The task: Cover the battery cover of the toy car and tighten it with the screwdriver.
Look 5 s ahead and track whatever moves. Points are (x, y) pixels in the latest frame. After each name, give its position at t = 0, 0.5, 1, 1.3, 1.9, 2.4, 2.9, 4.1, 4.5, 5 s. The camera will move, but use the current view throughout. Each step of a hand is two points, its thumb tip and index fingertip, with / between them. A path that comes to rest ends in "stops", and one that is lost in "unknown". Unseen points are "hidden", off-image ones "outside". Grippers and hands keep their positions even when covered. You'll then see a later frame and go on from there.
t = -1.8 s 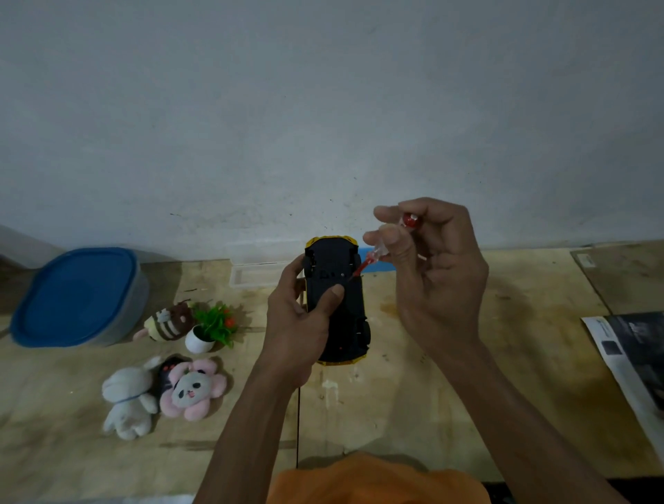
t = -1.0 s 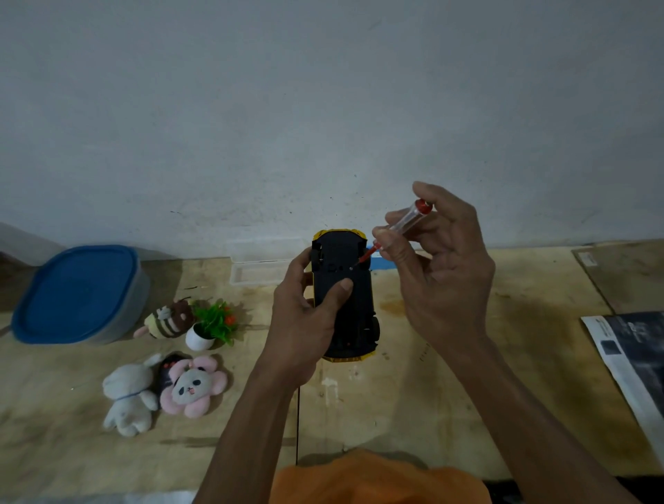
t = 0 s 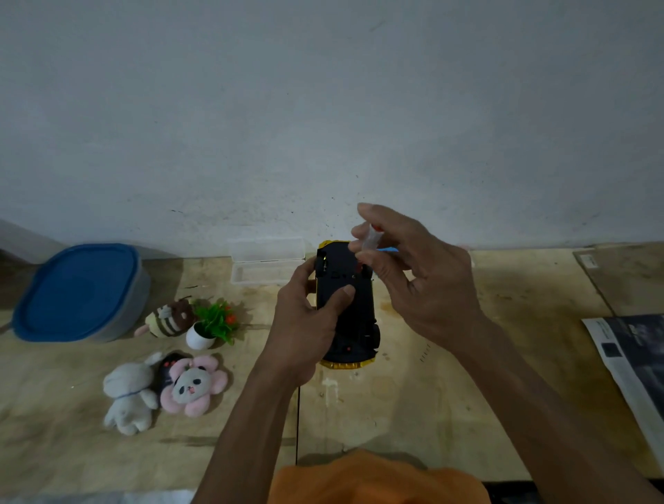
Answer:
yellow toy car: (347, 304) (344, 308) (339, 308) (341, 309) (340, 309) (339, 307) (338, 307) (306, 338) (285, 372) (315, 330)
red and clear screwdriver: (367, 247) (364, 246) (367, 249) (366, 245) (365, 244) (367, 243) (366, 243) (394, 296) (376, 342) (421, 346)
left hand: (350, 283)/(334, 251) (349, 283)/(330, 255) (341, 284)/(317, 253) (344, 287)/(318, 256) (342, 285)/(316, 255) (341, 286)/(313, 248) (338, 289)/(310, 241) (306, 330)/(283, 287) (291, 353)/(261, 300) (322, 353)/(324, 306)
right hand: (368, 245)/(369, 199) (364, 241)/(369, 204) (374, 237)/(380, 206) (364, 233)/(373, 206) (358, 239)/(374, 198) (365, 235)/(389, 190) (361, 233)/(380, 193) (396, 278)/(425, 256) (380, 327)/(409, 309) (424, 330)/(450, 314)

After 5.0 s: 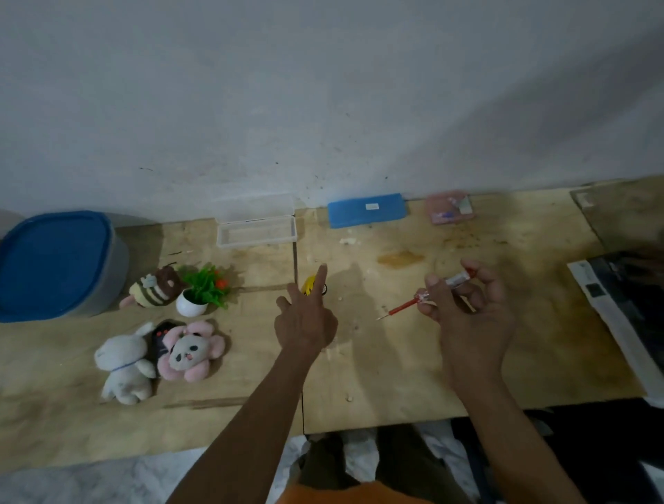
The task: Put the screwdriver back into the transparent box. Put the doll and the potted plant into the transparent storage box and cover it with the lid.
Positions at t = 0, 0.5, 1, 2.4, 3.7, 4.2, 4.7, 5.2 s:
yellow toy car: (313, 288) (331, 299) (342, 297) (324, 321) stops
red and clear screwdriver: (428, 294) (447, 259) (418, 277) (242, 235) hidden hidden hidden hidden
left hand: (322, 310)/(321, 262) (357, 319)/(343, 276) (365, 303)/(340, 276) (226, 240)/(218, 228) (230, 246)/(232, 236) (229, 229)/(236, 223) (171, 266)/(177, 255) (13, 325)/outside
right hand: (432, 277)/(459, 259) (449, 241)/(466, 226) (407, 264)/(424, 250) (253, 233)/(246, 231) (278, 238)/(270, 227) (280, 240)/(269, 224) (218, 257)/(216, 239) (82, 285)/(87, 276)

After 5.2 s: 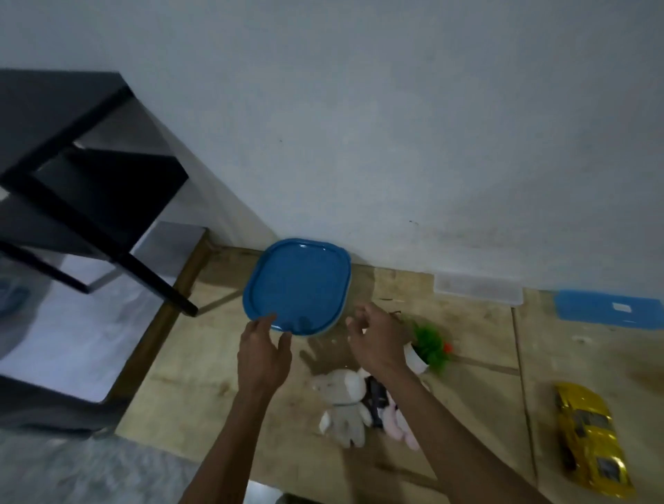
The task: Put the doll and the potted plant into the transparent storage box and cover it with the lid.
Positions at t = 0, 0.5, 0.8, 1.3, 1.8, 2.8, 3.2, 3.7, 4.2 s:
blue storage box lid: (298, 286) (296, 284) (298, 286) (299, 283) (254, 334) (250, 395) (245, 393) stops
white plush doll: (343, 403) (343, 403) (343, 403) (343, 403) (343, 403) (343, 403) (343, 403) (343, 403) (342, 390)
pink flower plush with black piece: (392, 414) (392, 414) (392, 414) (392, 414) (392, 414) (392, 414) (392, 414) (392, 414) (397, 391)
left hand: (287, 336)/(274, 317) (257, 293)/(258, 281) (266, 286)/(257, 280) (264, 276)/(255, 267) (222, 330)/(199, 313) (227, 406)/(204, 365) (222, 410)/(198, 368) (335, 404)/(317, 363) (344, 397)/(336, 360)
right hand: (352, 318)/(351, 308) (325, 297)/(339, 284) (327, 297)/(342, 289) (331, 293)/(342, 287) (292, 337)/(318, 325) (271, 415)/(302, 384) (270, 413)/(300, 382) (383, 393)/(404, 381) (370, 391)/(394, 372)

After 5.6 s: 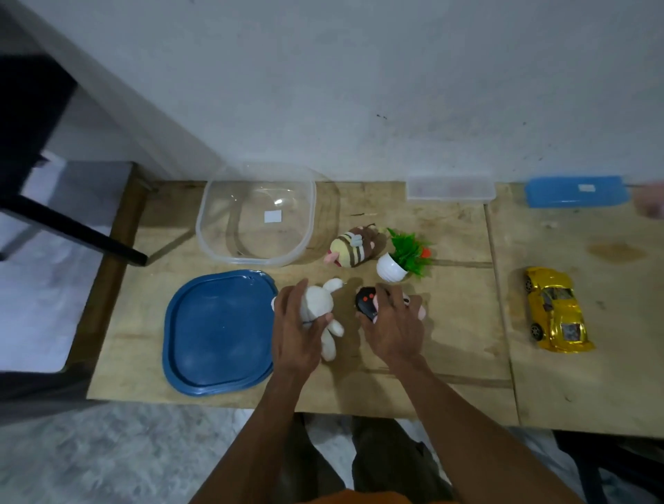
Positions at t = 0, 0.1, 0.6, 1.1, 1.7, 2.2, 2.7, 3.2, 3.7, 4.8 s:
white plush doll: (316, 312) (314, 308) (237, 212) (233, 200) (244, 203) (254, 210) (249, 213) stops
pink flower plush with black piece: (382, 303) (381, 302) (328, 201) (273, 184) (276, 191) (279, 193) (289, 195) stops
striped bee plush: (355, 246) (355, 246) (355, 246) (355, 246) (355, 246) (355, 246) (355, 246) (361, 242) (358, 240) (258, 229)
small potted plant: (402, 258) (402, 258) (402, 258) (402, 258) (402, 258) (402, 258) (402, 258) (391, 247) (393, 247) (278, 233)
left hand: (330, 314)/(305, 283) (327, 312)/(302, 281) (249, 218)/(214, 188) (239, 199)/(223, 182) (236, 215)/(232, 178) (243, 210)/(235, 192) (269, 195)/(264, 177) (368, 247)/(358, 226) (368, 241)/(353, 217) (257, 228)/(252, 205)
right hand: (359, 320)/(381, 296) (359, 318)/(380, 297) (300, 206)/(329, 188) (249, 182)/(275, 177) (259, 189)/(270, 174) (276, 184)/(281, 170) (353, 188)/(360, 175) (390, 239)/(410, 230) (393, 233)/(405, 224) (285, 207)/(292, 200)

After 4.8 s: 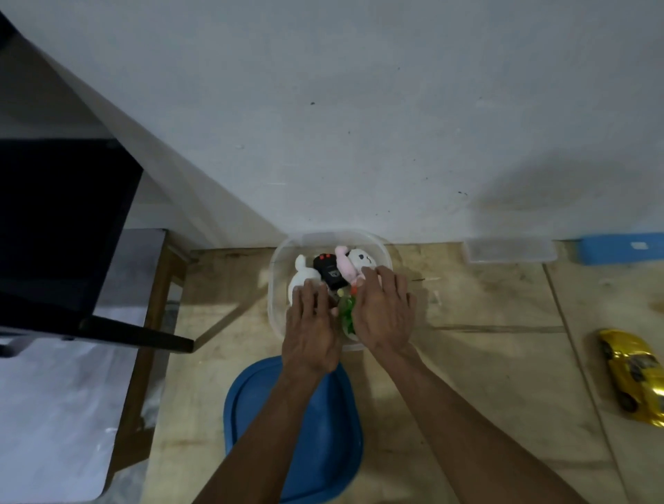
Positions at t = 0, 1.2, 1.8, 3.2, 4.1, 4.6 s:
blue storage box lid: (297, 429) (296, 433) (295, 458) (334, 287) stops
striped bee plush: (330, 310) (316, 318) (316, 318) hidden hidden hidden
left hand: (332, 311)/(320, 283) (250, 425)/(225, 411) (262, 451)/(219, 415) (319, 284)/(275, 255) (299, 283)/(272, 259) (293, 287)/(268, 263)
right hand: (365, 289)/(366, 277) (344, 416)/(352, 380) (341, 445)/(373, 410) (361, 274)/(397, 252) (361, 276)/(397, 251) (369, 279)/(404, 251)

